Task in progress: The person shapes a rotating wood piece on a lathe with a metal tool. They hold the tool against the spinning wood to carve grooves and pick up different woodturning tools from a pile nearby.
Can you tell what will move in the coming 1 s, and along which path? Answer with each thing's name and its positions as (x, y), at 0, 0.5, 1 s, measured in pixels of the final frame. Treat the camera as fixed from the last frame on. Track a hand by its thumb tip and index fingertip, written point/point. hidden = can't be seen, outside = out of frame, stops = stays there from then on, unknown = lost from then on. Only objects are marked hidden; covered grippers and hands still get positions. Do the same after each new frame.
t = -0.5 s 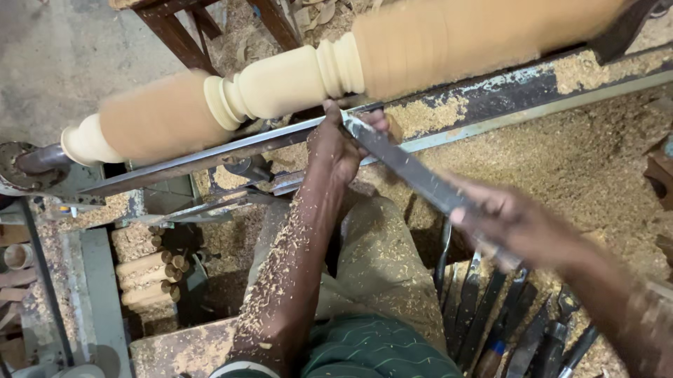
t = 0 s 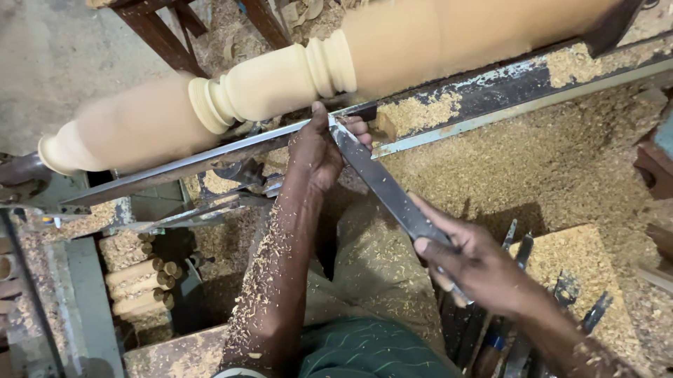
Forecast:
flat metal turning chisel: (397, 204) (383, 216) (412, 200)
right hand: (416, 247)/(410, 191) (396, 269)/(398, 210) (439, 241)/(426, 189)

